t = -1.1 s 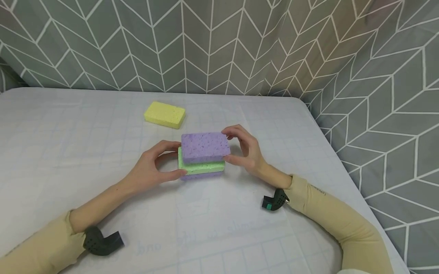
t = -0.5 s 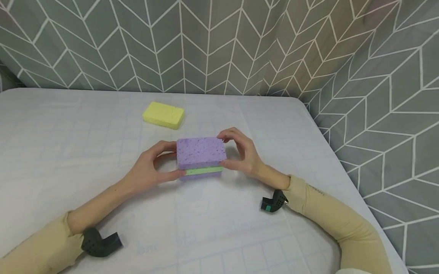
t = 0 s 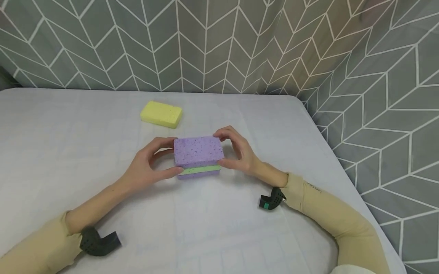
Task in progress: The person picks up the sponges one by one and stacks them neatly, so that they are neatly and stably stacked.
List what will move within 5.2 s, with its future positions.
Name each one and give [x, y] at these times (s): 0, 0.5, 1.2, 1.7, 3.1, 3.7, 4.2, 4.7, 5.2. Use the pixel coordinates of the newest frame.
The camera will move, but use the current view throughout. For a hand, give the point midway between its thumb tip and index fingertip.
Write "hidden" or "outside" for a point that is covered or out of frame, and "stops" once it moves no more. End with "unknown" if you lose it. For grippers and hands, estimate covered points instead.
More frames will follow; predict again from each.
purple sponge: [198, 151] [200, 152] [201, 155] [207, 157] stops
yellow sponge: [161, 114] [161, 114] [161, 114] [161, 114] [161, 116] [160, 118] [163, 119] [173, 121] [183, 126]
left hand: [176, 156] [176, 156] [174, 153] [159, 132] [144, 111] [143, 115] [146, 116] [156, 120] [163, 129]

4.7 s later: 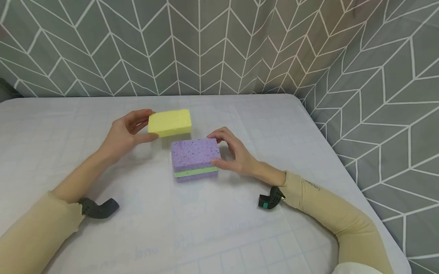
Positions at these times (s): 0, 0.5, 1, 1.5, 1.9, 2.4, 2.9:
yellow sponge: [169, 123] [178, 128] [194, 148] stops
left hand: [152, 123] [158, 132] [172, 150] stops

